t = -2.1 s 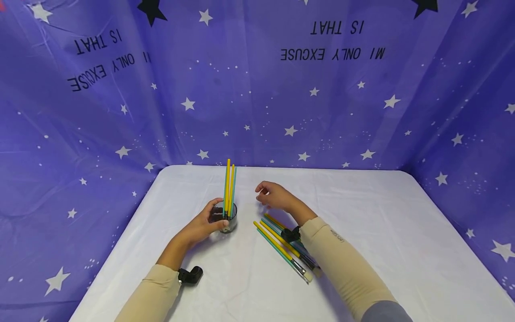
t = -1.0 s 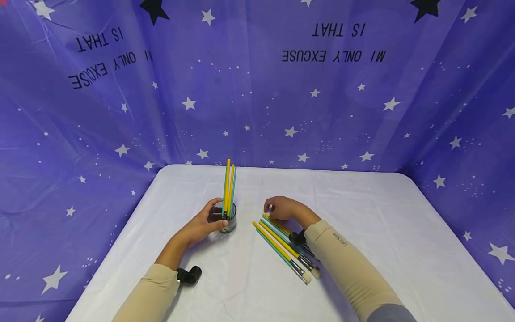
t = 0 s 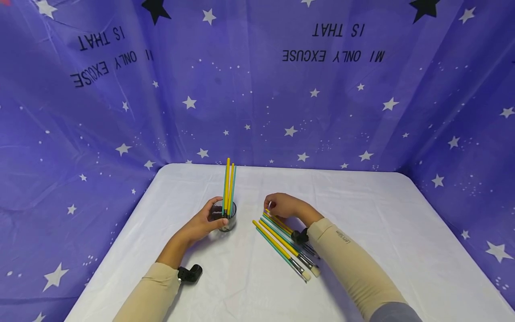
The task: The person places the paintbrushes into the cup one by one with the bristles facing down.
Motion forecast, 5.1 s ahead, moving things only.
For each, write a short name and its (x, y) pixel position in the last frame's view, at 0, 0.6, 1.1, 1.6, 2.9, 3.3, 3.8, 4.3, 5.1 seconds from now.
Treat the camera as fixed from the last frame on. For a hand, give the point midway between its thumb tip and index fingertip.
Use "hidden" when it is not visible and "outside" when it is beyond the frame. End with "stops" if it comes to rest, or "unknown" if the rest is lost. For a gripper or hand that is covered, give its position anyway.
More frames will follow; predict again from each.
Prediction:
thin yellow paintbrush: (287, 230) (287, 223) (280, 216) (266, 209) (242, 183) (236, 192) stops
right hand: (268, 214) (270, 202) (268, 186) (266, 176) (252, 155) (240, 166) (238, 169) (246, 178) (263, 211)

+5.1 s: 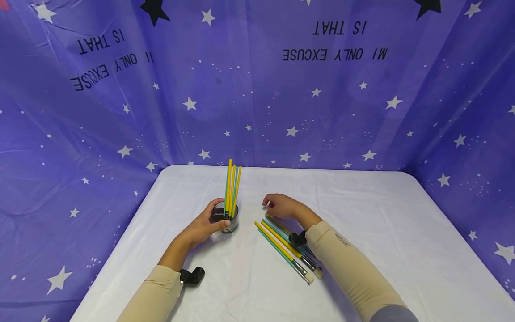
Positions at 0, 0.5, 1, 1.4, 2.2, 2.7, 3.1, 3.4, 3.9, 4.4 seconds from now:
thin yellow paintbrush: (286, 232) (286, 232) (286, 232) (287, 231) (292, 229) (289, 224) (281, 222) (270, 218) (260, 204) (251, 186)
right hand: (265, 212) (268, 216) (268, 219) (269, 217) (273, 209) (269, 203) (265, 193) (262, 186) (261, 168) (259, 155)

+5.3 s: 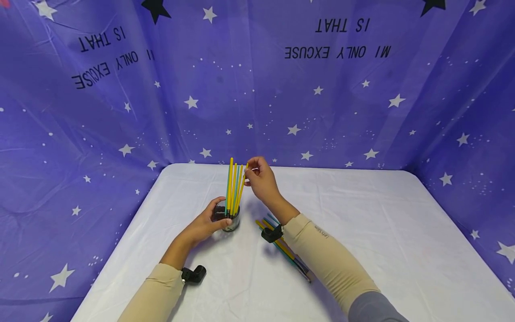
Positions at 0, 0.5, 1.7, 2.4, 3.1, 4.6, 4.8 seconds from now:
teal paintbrush: (291, 235) (291, 235) (291, 235) (291, 235) (289, 235) (270, 222) (263, 218)
right hand: (246, 167) (244, 172) (264, 203) (269, 216) (270, 217) (255, 190) (253, 186)

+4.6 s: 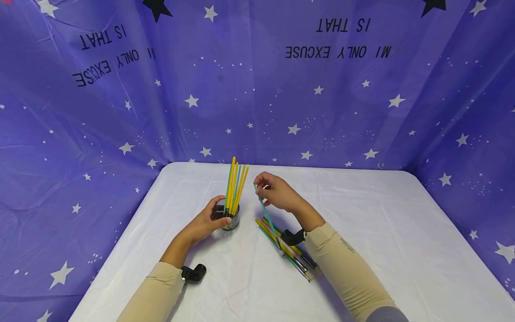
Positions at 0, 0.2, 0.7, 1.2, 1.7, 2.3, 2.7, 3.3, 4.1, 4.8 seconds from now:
teal paintbrush: (270, 221) (263, 217) (255, 204) (252, 185) (246, 185) (242, 193) stops
right hand: (255, 189) (253, 185) (255, 170) (262, 155) (256, 156) (247, 170) (248, 172) (257, 192) (267, 219) (267, 221)

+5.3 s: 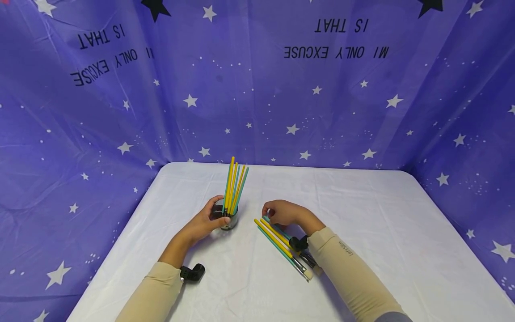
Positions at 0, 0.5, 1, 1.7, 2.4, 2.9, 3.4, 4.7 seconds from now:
teal paintbrush: (287, 238) (290, 235) (290, 227) (278, 217) (261, 197) (254, 178) (244, 189) (242, 195)
right hand: (267, 222) (269, 218) (269, 204) (262, 188) (264, 163) (268, 151) (254, 163) (252, 178)

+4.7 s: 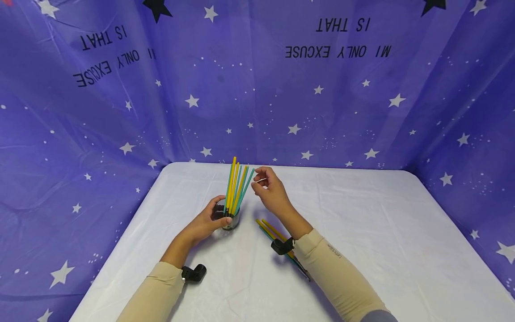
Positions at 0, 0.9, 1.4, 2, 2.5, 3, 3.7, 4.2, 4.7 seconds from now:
wide yellow paintbrush: (291, 246) (291, 246) (291, 246) (290, 244) (289, 241) (289, 237) (285, 229) (273, 213) (267, 195)
right hand: (253, 178) (262, 217) (264, 224) (264, 225) (266, 220) (265, 211) (266, 195) (270, 178) (277, 165)

